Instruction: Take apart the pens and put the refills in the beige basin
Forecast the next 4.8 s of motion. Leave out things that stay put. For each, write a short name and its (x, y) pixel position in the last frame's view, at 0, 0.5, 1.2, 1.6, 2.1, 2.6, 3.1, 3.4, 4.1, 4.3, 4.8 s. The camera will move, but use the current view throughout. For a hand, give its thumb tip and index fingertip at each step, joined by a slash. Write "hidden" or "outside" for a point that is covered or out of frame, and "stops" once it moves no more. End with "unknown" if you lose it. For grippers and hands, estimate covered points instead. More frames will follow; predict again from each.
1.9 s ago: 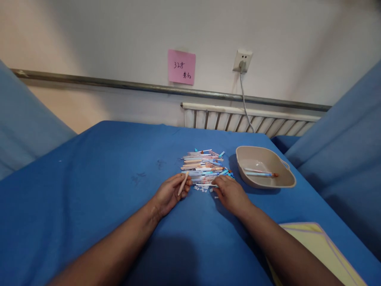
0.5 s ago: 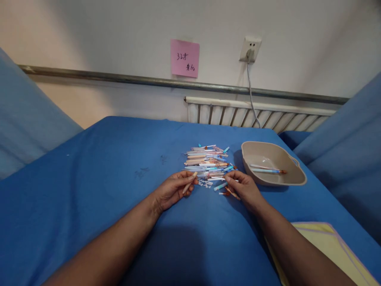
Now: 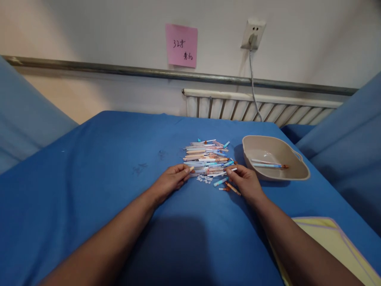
peach pen barrel: (188, 172) (196, 182) (199, 195) (199, 196) (195, 210) (190, 179) (190, 178) (196, 179) (193, 189) stops
white pen refill: (225, 172) (226, 171) (215, 185) (211, 189) (208, 203) (196, 176) (196, 174) (201, 174) (200, 175) (201, 174) (203, 173)
left hand: (193, 169)/(191, 176) (203, 183)/(203, 183) (207, 188)/(211, 195) (207, 188)/(211, 197) (212, 202)/(213, 208) (194, 179)/(196, 179) (195, 178)/(194, 181) (202, 178)/(200, 183) (200, 177)/(202, 180) (200, 177)/(202, 181) (203, 179)/(202, 181)
right hand: (227, 171)/(226, 172) (231, 169)/(227, 172) (214, 185)/(210, 193) (213, 185)/(217, 189) (209, 200)/(218, 205) (217, 184)/(212, 174) (222, 180)/(218, 179) (234, 177)/(234, 180) (228, 192)/(228, 193) (229, 192)/(228, 193) (226, 183)/(224, 181)

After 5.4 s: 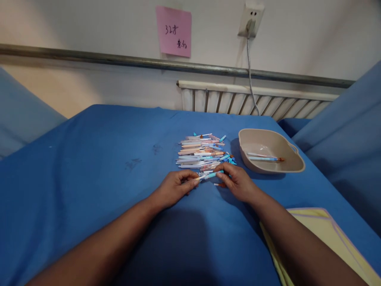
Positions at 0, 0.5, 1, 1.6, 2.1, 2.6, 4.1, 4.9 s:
peach pen barrel: (194, 180) (193, 182) (194, 187) (194, 188) (196, 189) (196, 189) (197, 188) (190, 208)
light blue pen top section: (214, 175) (215, 174) (209, 180) (210, 186) (210, 188) (211, 186) (211, 183) (210, 196)
left hand: (200, 182)/(201, 182) (200, 184)/(201, 184) (202, 187)/(205, 187) (203, 192)/(205, 187) (202, 193)/(203, 185) (202, 193)/(203, 185) (203, 184)/(205, 190) (208, 197)/(209, 193)
right hand: (219, 175)/(215, 175) (220, 175)/(217, 174) (215, 180)/(211, 179) (209, 191)/(205, 186) (208, 191)/(207, 190) (209, 188)/(205, 186) (208, 186)/(207, 185) (206, 201)/(206, 204)

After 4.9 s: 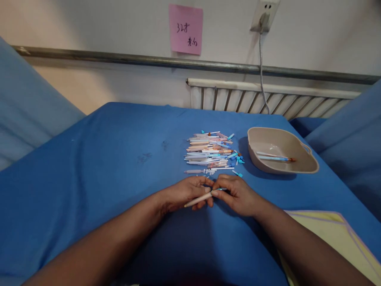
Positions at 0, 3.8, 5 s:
peach pen barrel: (198, 200) (189, 186) (199, 182)
light blue pen top section: (218, 191) (203, 169) (210, 179)
brown pen plunger with white stem: hidden (226, 183) (220, 177)
left hand: (216, 191)/(217, 188) (204, 171)/(202, 174) (209, 185)/(210, 182)
right hand: (213, 194)/(213, 197) (244, 172)/(240, 165) (224, 179)/(221, 179)

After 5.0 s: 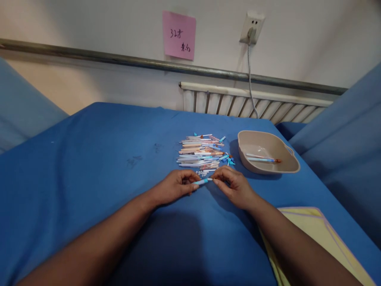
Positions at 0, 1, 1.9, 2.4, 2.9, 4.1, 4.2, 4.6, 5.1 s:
peach pen barrel: (192, 184) (191, 186) (186, 206) (189, 206) (192, 206) (219, 170) (233, 156) (262, 140) (252, 145)
light blue pen top section: (202, 182) (203, 185) (208, 187) (209, 188) (209, 185) (232, 151) (250, 138) (281, 134) (267, 144)
brown pen plunger with white stem: (212, 180) (212, 185) (216, 181) (217, 181) (216, 175) (239, 139) (259, 128) (294, 128) (276, 143)
left hand: (201, 188)/(202, 184) (201, 189)/(205, 188) (207, 190)/(205, 194) (208, 191)/(208, 194) (209, 187)/(210, 191) (234, 159)/(232, 161) (251, 148)/(246, 148) (281, 140)/(275, 139) (262, 148)/(260, 147)
right hand: (216, 181)/(213, 181) (213, 185)/(212, 186) (215, 173)/(220, 181) (216, 172)/(220, 181) (222, 167)/(216, 173) (229, 155)/(215, 168) (223, 156)/(213, 169) (210, 167)/(207, 178) (209, 173)/(204, 179)

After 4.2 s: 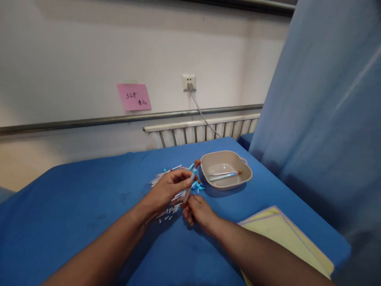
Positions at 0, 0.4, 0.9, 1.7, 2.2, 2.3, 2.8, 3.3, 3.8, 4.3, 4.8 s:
peach pen barrel: (188, 191) (218, 164) (219, 168) (221, 177) stops
light blue pen top section: (193, 173) (228, 156) (229, 163) (233, 177) stops
brown pen plunger with white stem: (197, 164) (235, 149) (236, 161) (240, 176) stops
pale lilac pen barrel: (158, 220) (158, 220) (158, 220) (158, 220) (158, 220) (158, 220) (156, 221) (163, 205) (161, 207) (158, 207) (165, 207)
white pen refill: hidden hidden hidden hidden (185, 206) (185, 206) (185, 206) (185, 206) (183, 210) (178, 208) (187, 195)
left hand: (195, 181)/(196, 181) (230, 161)/(227, 161) (226, 169)/(226, 167) (223, 169)/(224, 169) (149, 213)/(151, 210) (149, 218)/(152, 214) (156, 223)/(160, 221) (164, 205)/(166, 203) (160, 209)/(162, 207) (157, 208)/(158, 206) (160, 209)/(164, 206)
right hand: (186, 191)/(182, 206) (177, 206)/(177, 218) (178, 212)/(174, 221) (180, 215)/(178, 224) (192, 193)/(191, 200) (195, 190)/(194, 196) (191, 205)/(194, 209) (194, 207)/(191, 205) (192, 207)/(193, 207) (185, 205)/(187, 209) (193, 191)/(192, 193)

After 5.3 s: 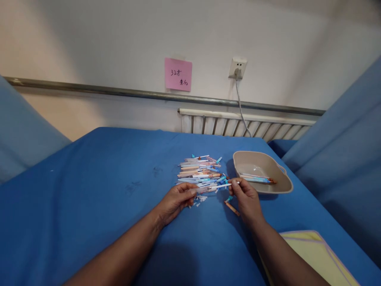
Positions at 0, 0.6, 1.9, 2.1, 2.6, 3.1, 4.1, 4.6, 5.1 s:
pale lilac pen barrel: (201, 190) (201, 194) (190, 176) (180, 170) (195, 188) (208, 198) (205, 203) stops
white pen refill: (224, 185) (211, 196) (194, 167) (183, 160) (201, 181) (218, 191) hidden hidden hidden
peach pen top section: (232, 208) hidden (234, 208) (228, 203) (226, 195) (229, 186) (221, 199) (221, 202) (218, 204)
left hand: (197, 192)/(198, 189) (204, 199)/(203, 193) (190, 182)/(192, 181) (182, 177)/(183, 175) (198, 191)/(198, 191) (209, 205)/(207, 203) (209, 206)/(210, 206) (209, 209)/(211, 207) (209, 210)/(212, 208)
right hand: (233, 182)/(229, 184) (216, 195)/(214, 197) (233, 202)/(235, 203) (231, 208)/(231, 207) (226, 191)/(224, 186) (234, 184)/(233, 178) (218, 202)/(217, 202) (217, 205)/(215, 205) (216, 203)/(218, 210)

